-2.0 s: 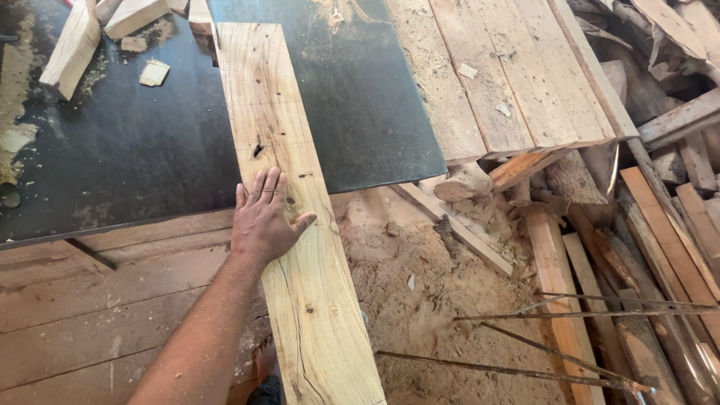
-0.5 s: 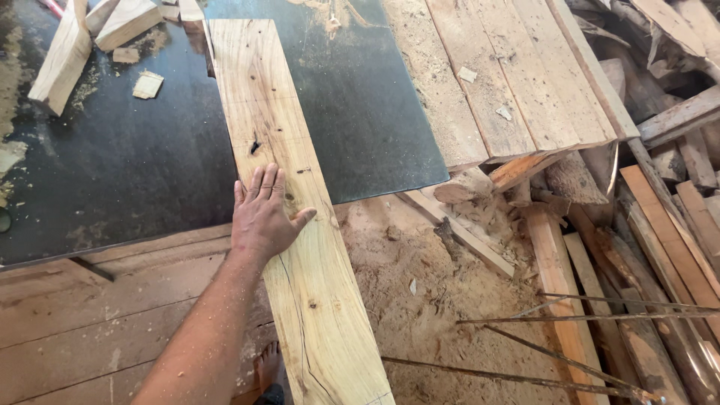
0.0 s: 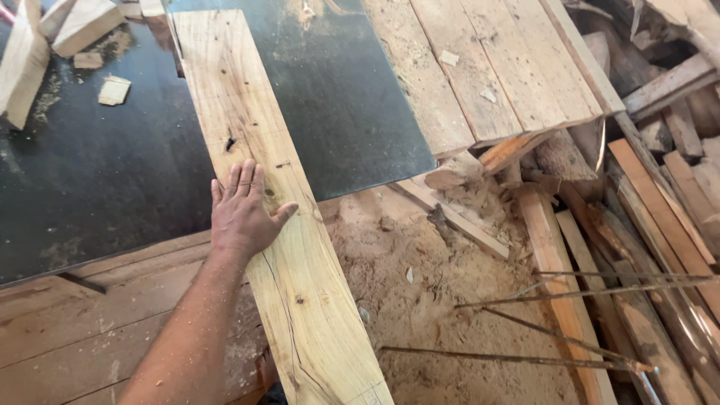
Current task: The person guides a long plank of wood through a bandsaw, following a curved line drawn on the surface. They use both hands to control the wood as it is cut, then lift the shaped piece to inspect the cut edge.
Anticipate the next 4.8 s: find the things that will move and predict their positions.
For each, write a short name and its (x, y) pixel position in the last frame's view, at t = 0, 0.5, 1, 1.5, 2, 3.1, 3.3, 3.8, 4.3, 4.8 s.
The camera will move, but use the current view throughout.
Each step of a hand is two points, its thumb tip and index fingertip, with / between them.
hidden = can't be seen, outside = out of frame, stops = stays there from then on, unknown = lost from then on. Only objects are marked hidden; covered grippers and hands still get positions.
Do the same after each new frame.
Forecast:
long pale wooden plank with drawn curved line: (288, 242) (277, 237) (275, 235) (277, 230) (280, 227) (285, 214) (286, 211) (288, 217) (287, 222) (278, 212)
left hand: (295, 205)/(255, 165) (283, 196)/(242, 155) (283, 194)/(241, 152) (283, 190)/(243, 150) (287, 186)/(245, 147) (290, 174)/(246, 136) (290, 172)/(247, 135) (293, 176)/(250, 138) (291, 182)/(248, 145) (284, 173)/(242, 135)

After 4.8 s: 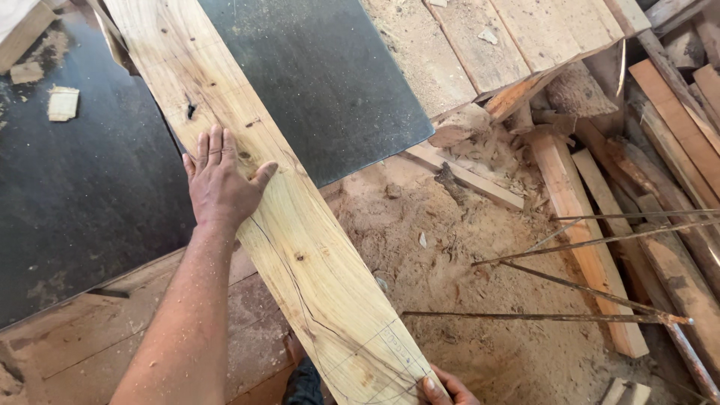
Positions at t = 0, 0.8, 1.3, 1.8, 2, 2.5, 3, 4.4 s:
long pale wooden plank with drawn curved line: (277, 204) (277, 212) (273, 197) (272, 185) (273, 170) (242, 121) (246, 131) (240, 143)
left hand: (275, 164)/(223, 129) (274, 171)/(223, 137) (272, 158)/(217, 123) (269, 147)/(218, 111) (270, 133)/(224, 100) (280, 267)/(233, 251) (281, 297)/(255, 286) (272, 360)/(261, 350)
right hand: (429, 379)/(427, 368) (426, 382)/(426, 371) (425, 375)/(424, 365) (420, 356)/(420, 348) (405, 342)/(409, 332) (335, 285)/(349, 264) (283, 185)/(294, 149) (262, 150)/(274, 122)

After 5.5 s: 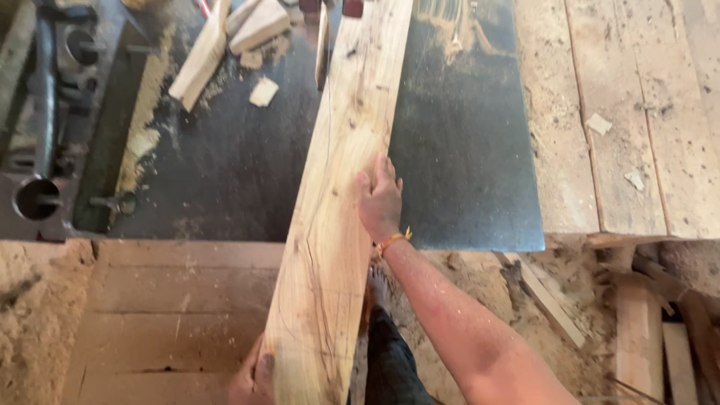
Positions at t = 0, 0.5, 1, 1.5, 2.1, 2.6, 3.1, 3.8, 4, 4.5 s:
long pale wooden plank with drawn curved line: (344, 161) (346, 157) (345, 152) (344, 146) (347, 139) (346, 136) (342, 145) (342, 136) (341, 133) (343, 129)
left hand: (269, 349)/(267, 333) (265, 346)/(262, 333) (262, 340)/(259, 325) (255, 332)/(253, 318) (266, 319)/(263, 304) (264, 316)/(262, 301) (255, 326)/(252, 309) (248, 314)/(246, 301) (249, 311)/(248, 297) (251, 306)/(250, 293)
right hand: (361, 174)/(383, 155) (362, 170)/(383, 152) (362, 165)/(383, 148) (359, 159)/(382, 141) (365, 150)/(388, 133) (363, 148)/(385, 131) (359, 160)/(382, 144) (358, 151)/(380, 136) (358, 149)/(380, 133) (359, 144)/(380, 129)

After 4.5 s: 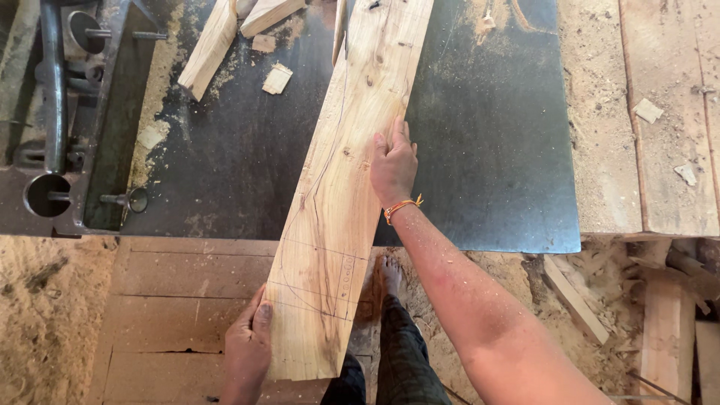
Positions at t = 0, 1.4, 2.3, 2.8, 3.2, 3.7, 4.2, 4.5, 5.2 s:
long pale wooden plank with drawn curved line: (362, 118) (363, 105) (363, 97) (361, 95) (363, 103) (362, 92) (365, 88) (365, 86) (365, 81)
left hand: (267, 303)/(266, 289) (273, 288)/(273, 275) (275, 280)/(274, 268) (275, 282)/(274, 268) (282, 289)/(279, 275) (281, 275)/(279, 264) (279, 270)/(284, 258) (279, 267)/(284, 254) (282, 264)/(286, 252)
right hand: (379, 134)/(402, 117) (382, 121)/(403, 105) (380, 113)/(403, 98) (378, 115)/(401, 98) (379, 121)/(400, 105) (380, 106)/(402, 87) (376, 136)/(400, 115) (375, 141)/(396, 119) (376, 132)/(396, 114)

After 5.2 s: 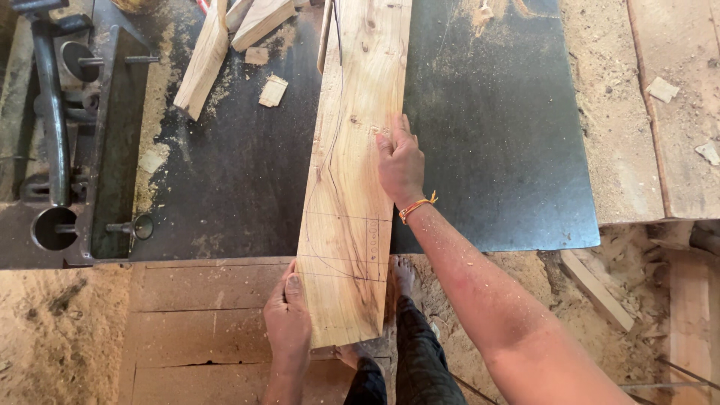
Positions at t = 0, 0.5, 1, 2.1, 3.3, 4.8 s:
long pale wooden plank with drawn curved line: (364, 84) (364, 79) (364, 78) (362, 70) (361, 62) (363, 44)
left hand: (294, 277)/(297, 264) (298, 272)/(302, 259) (299, 268)/(301, 256) (331, 270)/(301, 248) (359, 313)/(339, 242) (381, 289)/(351, 225)
right hand: (379, 135)/(398, 115) (381, 128)/(399, 109) (384, 132)/(400, 111) (380, 132)/(399, 107) (378, 131)/(395, 109) (386, 111)/(399, 91)

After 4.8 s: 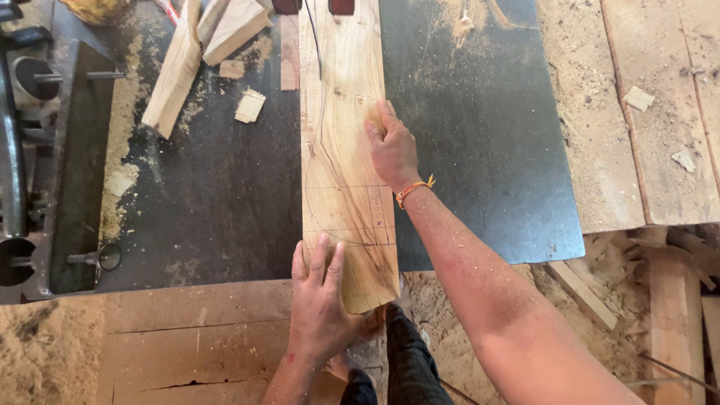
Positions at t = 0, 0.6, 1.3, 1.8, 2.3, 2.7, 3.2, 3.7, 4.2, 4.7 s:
long pale wooden plank with drawn curved line: (343, 56) (342, 53) (341, 47) (341, 43) (341, 38) (341, 34) (340, 31) (340, 32) (340, 22) (338, 25)
left hand: (370, 308)/(336, 243) (374, 301)/(341, 233) (355, 284)/(347, 226) (370, 277)/(350, 217) (382, 274)/(351, 210) (388, 267)/(352, 204) (394, 262)/(353, 199) (400, 260)/(360, 192) (398, 253)/(361, 186) (380, 253)/(359, 201)
right hand: (369, 123)/(382, 101) (369, 114)/(383, 94) (373, 151)/(390, 126) (375, 143)/(392, 121) (376, 135)/(392, 113) (376, 130)/(392, 109) (377, 126)/(388, 102) (380, 117)/(396, 93) (383, 128)/(397, 102) (391, 145)/(399, 121)

